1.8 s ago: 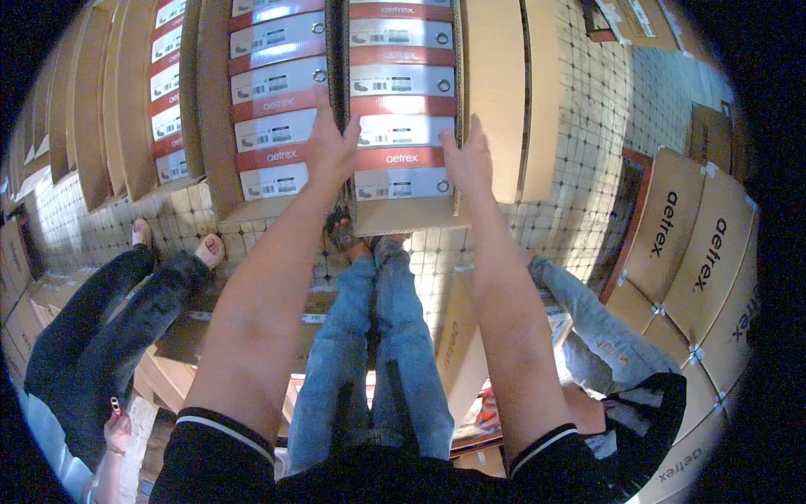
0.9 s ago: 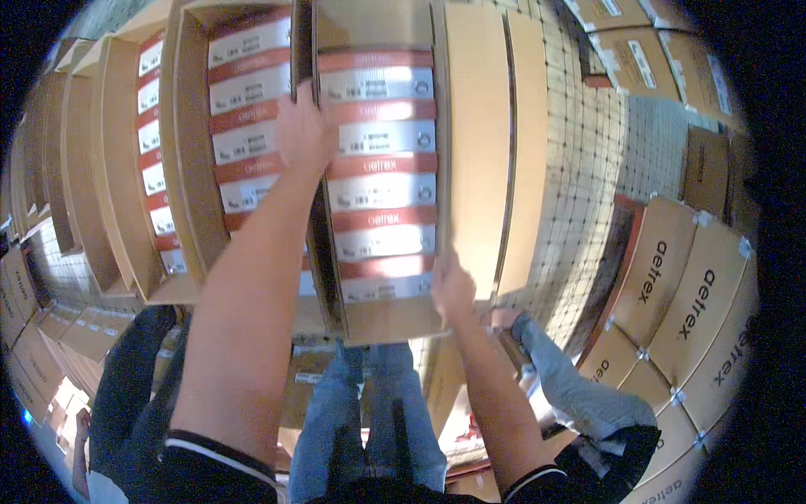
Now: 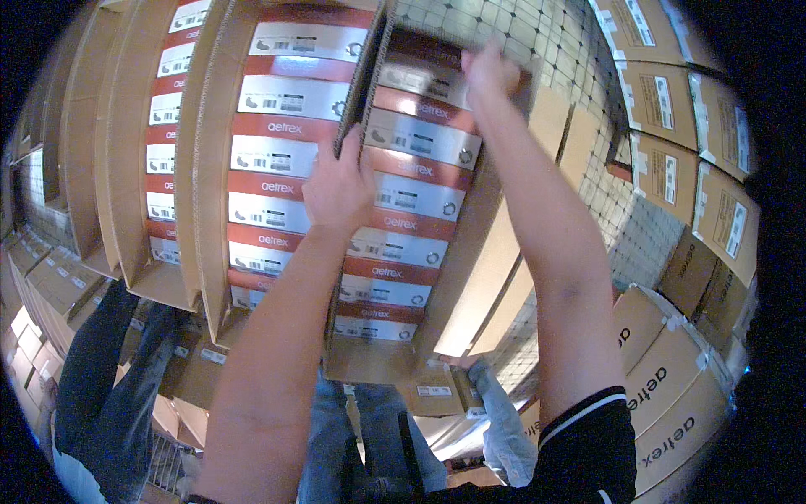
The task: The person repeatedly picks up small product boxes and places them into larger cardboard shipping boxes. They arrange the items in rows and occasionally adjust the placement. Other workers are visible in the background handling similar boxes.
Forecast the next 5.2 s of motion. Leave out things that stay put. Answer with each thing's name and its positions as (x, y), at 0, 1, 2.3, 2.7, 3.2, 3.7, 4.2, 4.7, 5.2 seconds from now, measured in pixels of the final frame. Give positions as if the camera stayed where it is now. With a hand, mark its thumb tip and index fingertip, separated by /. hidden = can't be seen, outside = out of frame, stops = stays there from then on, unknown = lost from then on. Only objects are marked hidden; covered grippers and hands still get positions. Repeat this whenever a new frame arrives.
open cardboard carton of shoe boxes: (403, 202) (377, 205) stops
aetrex cardboard carton of shoe boxes: (535, 214) (535, 214) (531, 250) (545, 195) (558, 213) (500, 261) (490, 243) (469, 271) (467, 266)
left hand: (366, 154)/(356, 128) (444, 347)/(459, 326) (495, 371)/(476, 354) (726, 221)/(715, 162) (726, 226)/(712, 171) (443, 378)/(447, 359) (464, 311)/(447, 276) (447, 304)/(444, 283) (446, 305)/(444, 285)
right hand: (488, 36)/(471, 51) (433, 389)/(453, 372) (595, 361)/(596, 348) (734, 268)/(721, 255) (735, 278)/(725, 260) (501, 378)/(517, 365) (444, 343)/(462, 319) (438, 398)/(445, 394) (513, 310)/(524, 298)

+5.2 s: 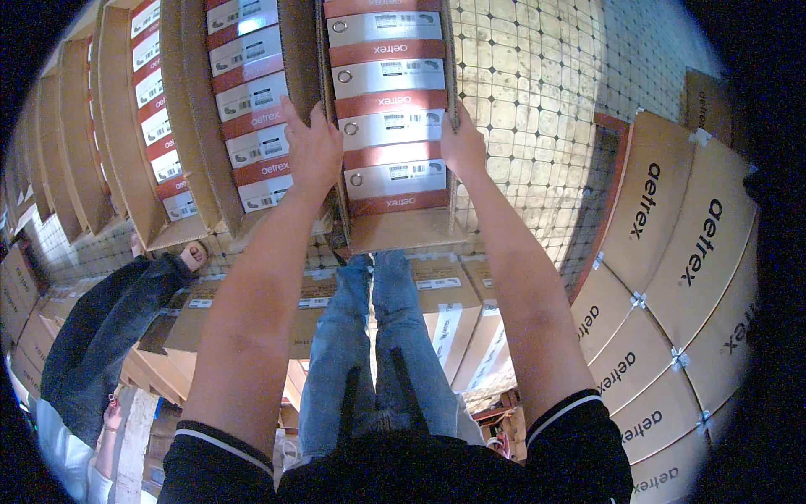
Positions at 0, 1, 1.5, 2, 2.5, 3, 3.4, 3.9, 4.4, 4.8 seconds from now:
aetrex cardboard carton of shoe boxes: (390, 107) (411, 94) (397, 93) (393, 72) (389, 60) stops
left hand: (331, 126)/(315, 103) (345, 147)/(330, 122) (339, 158)/(322, 139) (515, 149)/(491, 150) (619, 203)/(613, 204) (587, 49)/(572, 54) (560, 27)/(550, 34) (495, 5)/(454, 23) outside/(449, 15) outside/(450, 14)
right hand: (441, 116)/(461, 108) (451, 144)/(462, 136) outside outside (593, 38)/(581, 32) outside outside outside outside outside

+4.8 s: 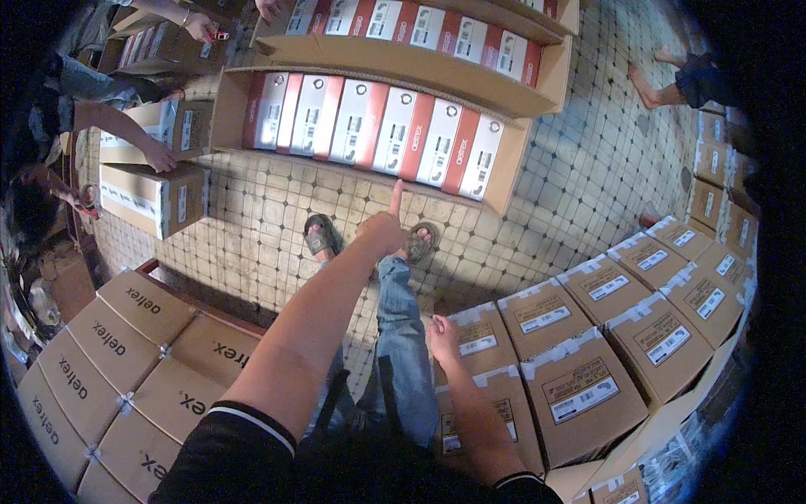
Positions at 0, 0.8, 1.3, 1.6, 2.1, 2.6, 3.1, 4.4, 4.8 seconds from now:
left hand: (405, 235)/(394, 181) (277, 333)/(269, 315) (280, 375)/(279, 370) (285, 363)/(282, 351) (269, 341)/(262, 323) (265, 347)/(263, 337) (275, 335)/(271, 319) (275, 328)/(268, 314) (256, 311)/(252, 294)
right hand: (427, 321)/(431, 319) (427, 338)/(434, 330) (464, 452)/(486, 444) (498, 455)/(529, 457) (496, 456)/(525, 459) (492, 458)/(520, 462) (490, 467)/(517, 472) (486, 468)/(515, 471) (482, 468)/(512, 468)

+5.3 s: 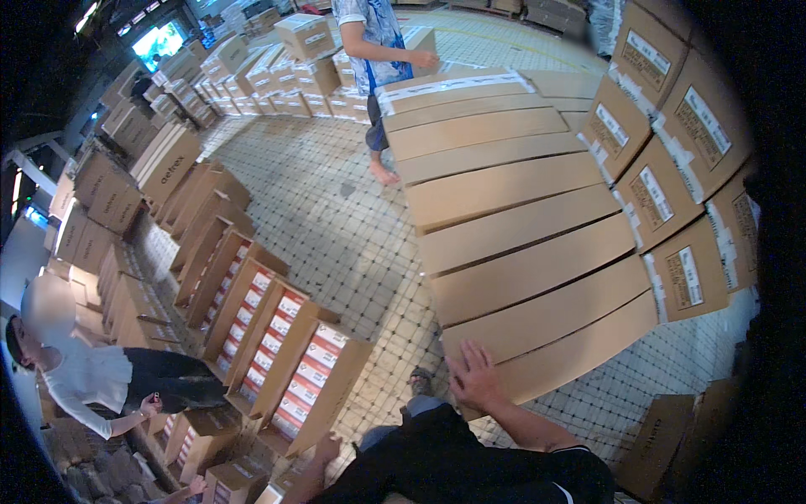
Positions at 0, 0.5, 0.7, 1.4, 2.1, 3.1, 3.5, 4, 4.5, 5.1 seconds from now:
left hand: (345, 438)/(336, 433) (394, 333)/(389, 324) (373, 301)/(371, 295) (264, 264)/(265, 273) (243, 176)/(243, 182) (222, 135)/(224, 140) (222, 131)/(223, 137) (203, 114)/(203, 120) (189, 119)/(189, 124) (180, 128)/(175, 135)
right hand: (454, 380)/(450, 358) (463, 352)/(468, 339) (443, 282)/(445, 281) (381, 199)/(382, 204) (274, 127)/(279, 129) (274, 101)/(276, 102) (248, 95)/(251, 96) (239, 95)/(243, 95) (200, 112)/(201, 114) (175, 126)/(171, 130)

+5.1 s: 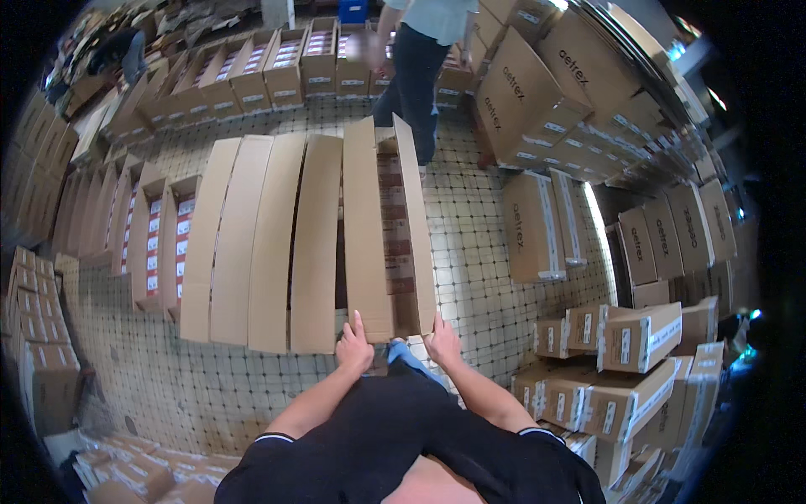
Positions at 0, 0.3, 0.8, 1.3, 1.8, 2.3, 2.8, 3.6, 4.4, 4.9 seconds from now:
aetrex cardboard carton of shoe boxes: (388, 229) (390, 216) (393, 192) (389, 178) (390, 179) (389, 192) (386, 204) (383, 242) (383, 238) (381, 261)
left hand: (366, 345)/(353, 313) (348, 310)/(339, 300) (365, 118)/(349, 126) (357, 92)/(342, 99) (351, 95)/(337, 99) (348, 119)/(333, 119) (338, 174)/(325, 178) (359, 333)/(357, 301) (354, 331)/(358, 307) (364, 338)/(359, 308)
right hand: (419, 337)/(437, 319) (432, 302)/(441, 301) (460, 126)/(466, 134) (451, 101)/(457, 107) (447, 97)/(454, 108) (445, 119)/(453, 127) (439, 164)/(448, 168) (401, 323)/(412, 299) (369, 313)/(383, 283) (393, 354)/(401, 337)

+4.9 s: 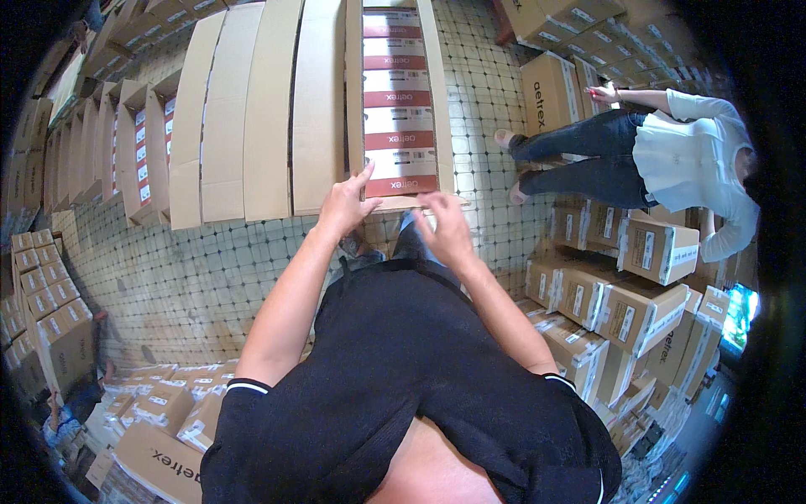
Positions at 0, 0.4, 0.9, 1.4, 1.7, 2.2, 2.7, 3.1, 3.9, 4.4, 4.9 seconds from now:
aetrex cardboard carton of shoe boxes: (398, 107) (402, 104) (404, 101) (403, 97) (401, 91) (401, 91) (401, 82) (396, 68) (405, 80) stops
left hand: (379, 199)/(373, 163) (382, 199)/(371, 163) (380, 196)/(374, 166) (371, 161)/(371, 151) (367, 167)/(367, 159) (368, 180)/(368, 172) (369, 179)/(369, 172) (365, 184)/(365, 176) (354, 177)/(339, 147) (288, 232)/(262, 194) (265, 218)/(251, 195)
right hand: (415, 215)/(424, 195) (461, 176)/(459, 153) (472, 180)/(463, 165) (453, 168)/(460, 151) (444, 97)/(442, 83) (409, 3)/(398, 11) outside/(406, 4) outside (384, 137)/(382, 130) (350, 192)/(371, 162) (312, 224)/(310, 182)

